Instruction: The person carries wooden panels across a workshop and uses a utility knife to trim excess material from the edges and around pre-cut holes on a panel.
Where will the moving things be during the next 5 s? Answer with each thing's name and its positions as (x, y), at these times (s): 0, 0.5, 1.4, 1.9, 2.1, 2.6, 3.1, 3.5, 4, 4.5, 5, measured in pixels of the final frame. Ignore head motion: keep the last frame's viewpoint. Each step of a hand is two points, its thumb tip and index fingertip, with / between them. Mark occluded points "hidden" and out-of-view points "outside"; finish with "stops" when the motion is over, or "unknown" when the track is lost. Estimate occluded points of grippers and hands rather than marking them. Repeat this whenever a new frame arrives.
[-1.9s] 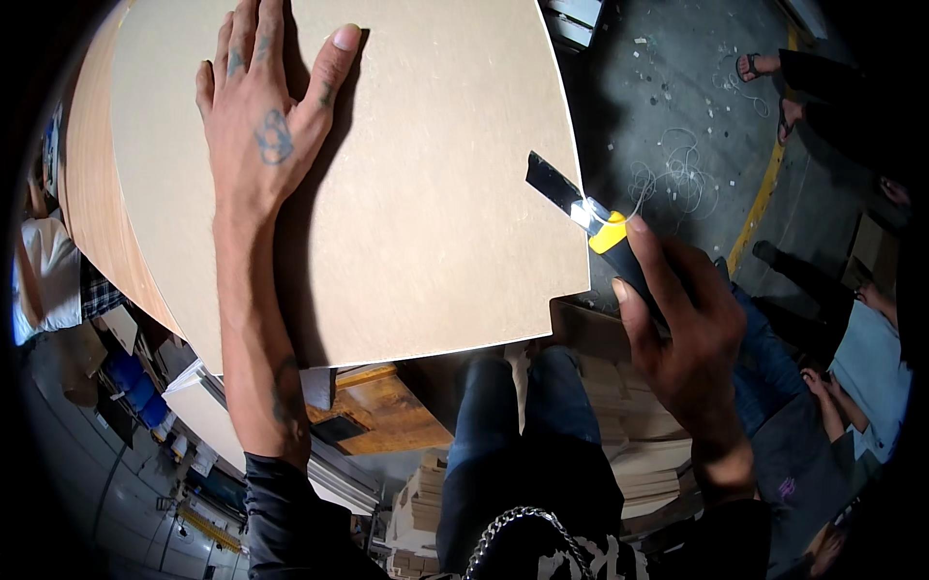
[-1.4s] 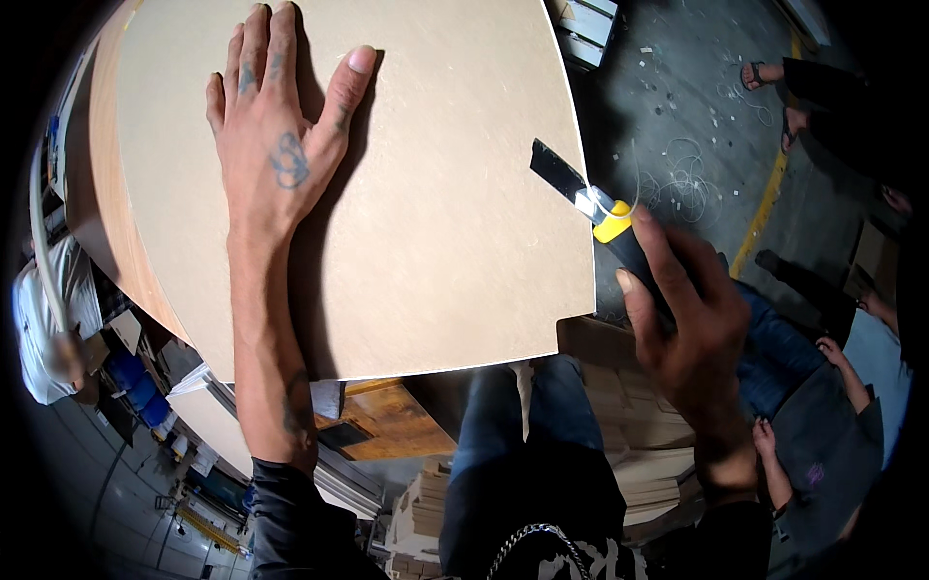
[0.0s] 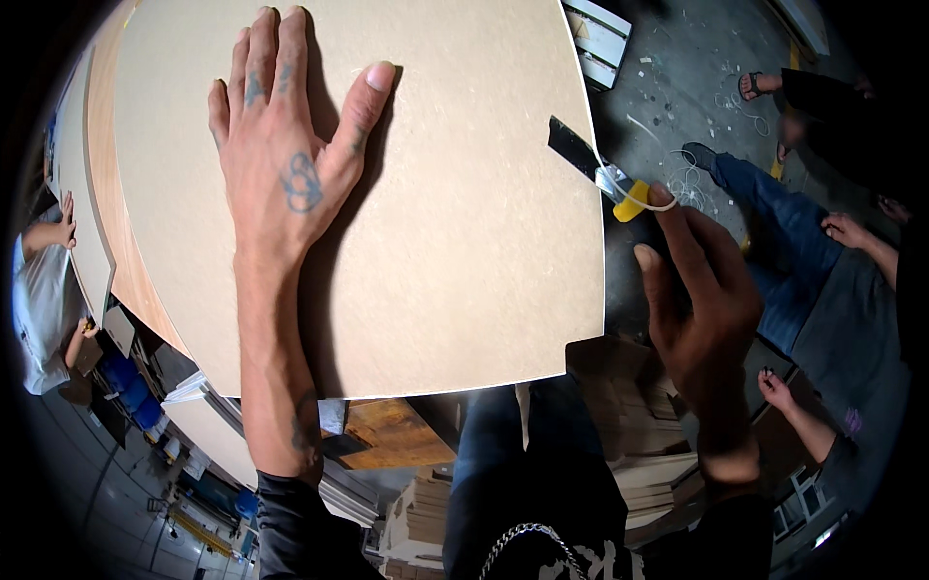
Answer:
beige wooden panel with two round holes: (363, 167) (363, 167) (363, 167) (363, 167) (363, 167) (363, 167) (363, 167) (337, 90) (358, 79) (351, 87) (351, 87)
black and yellow utility knife: (633, 203) (614, 88) outside outside hidden hidden hidden (616, 111) (684, 26) outside (661, 77)
left hand: (397, 91)/(306, 17) (392, 90)/(304, 23) (390, 101)/(298, 24) (394, 101)/(300, 32) (393, 105)/(300, 29) (384, 107)/(291, 31) (258, 120)/(198, 110) (205, 92)/(156, 112) outside (279, 7)/outside (285, 0)/outside
right hand: (646, 253)/(659, 193) (635, 143)/(644, 84) outside outside unknown

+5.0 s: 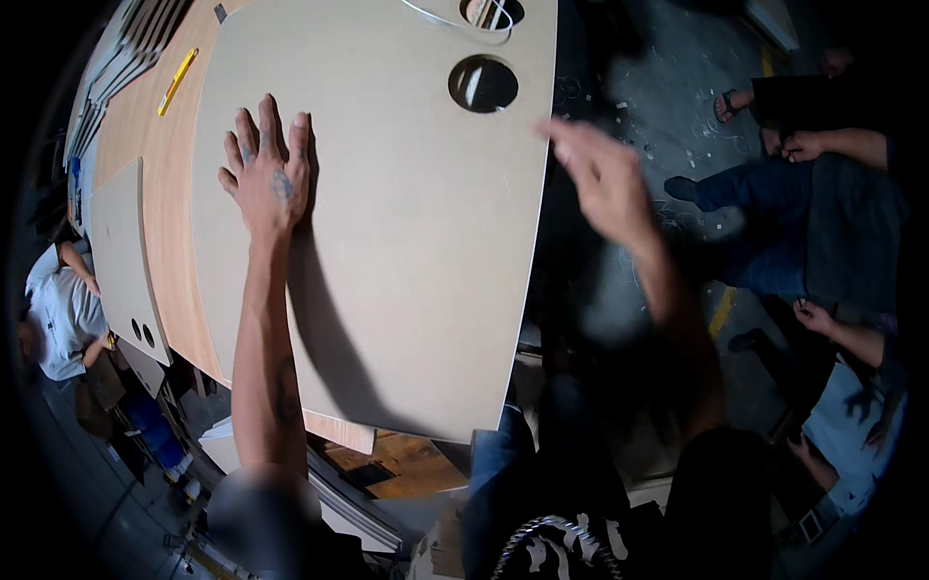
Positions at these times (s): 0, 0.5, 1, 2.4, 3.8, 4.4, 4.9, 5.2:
beige wooden panel with two round holes: (363, 181) (363, 181) (363, 181) (363, 181) (339, 191) (364, 176) stops
black and yellow utility knife: (578, 177) (544, 391) outside outside (541, 313) (628, 384) (622, 243) (636, 266)
right hand: (573, 147)/(544, 128) (553, 398)/(526, 393) outside outside (530, 290)/(513, 253) (612, 426)/(639, 372) (618, 301)/(647, 255) (632, 315)/(660, 274)

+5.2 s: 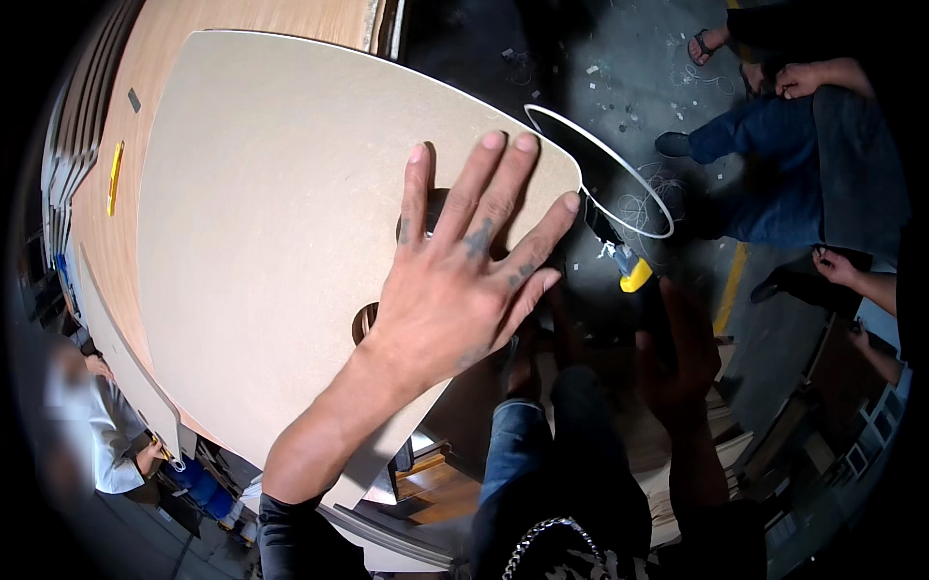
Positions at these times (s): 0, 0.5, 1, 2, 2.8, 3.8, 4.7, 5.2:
beige wooden panel with two round holes: (322, 232) (322, 232) (322, 232) (322, 232) (330, 228) (285, 230) (212, 244) (212, 244)
black and yellow utility knife: (636, 277) (616, 261) (631, 244) (648, 195) (592, 146) (365, 34) (231, 16) (225, 6)
left hand: (543, 275)/(575, 207) (559, 252)/(512, 117) (563, 226)/(505, 112) (330, 108)/(272, 80) (218, 163)/(175, 149) (246, 145)/(185, 158) stops
right hand: (639, 334)/(665, 282) (627, 317)/(652, 263) (644, 297)/(663, 244) (684, 234)/(680, 184) (642, 179)/(621, 122) (424, 27)/(379, 0) (252, 0)/outside outside

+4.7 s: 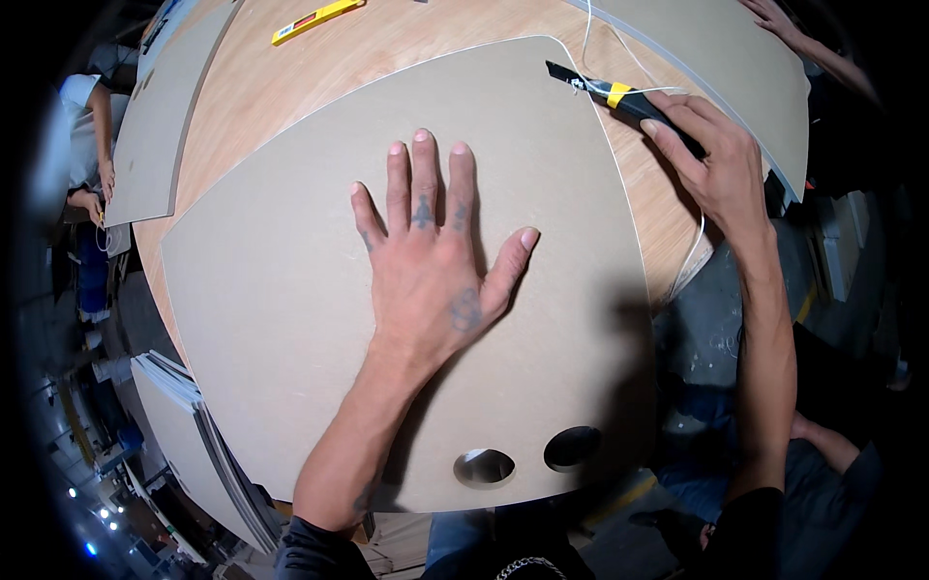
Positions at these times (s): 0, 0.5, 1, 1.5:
beige wooden panel with two round holes: (421, 275) (421, 275) (453, 336) (475, 354)
black and yellow utility knife: (621, 97) (614, 61) (673, 393) (515, 523)
left hand: (519, 238)/(458, 151) (521, 242)/(461, 155) (562, 295)/(523, 198) (566, 390)/(601, 320)
right hand: (655, 129)/(658, 101) (651, 77)/(644, 52) (644, 416)/(644, 417) (500, 521)/(520, 507)

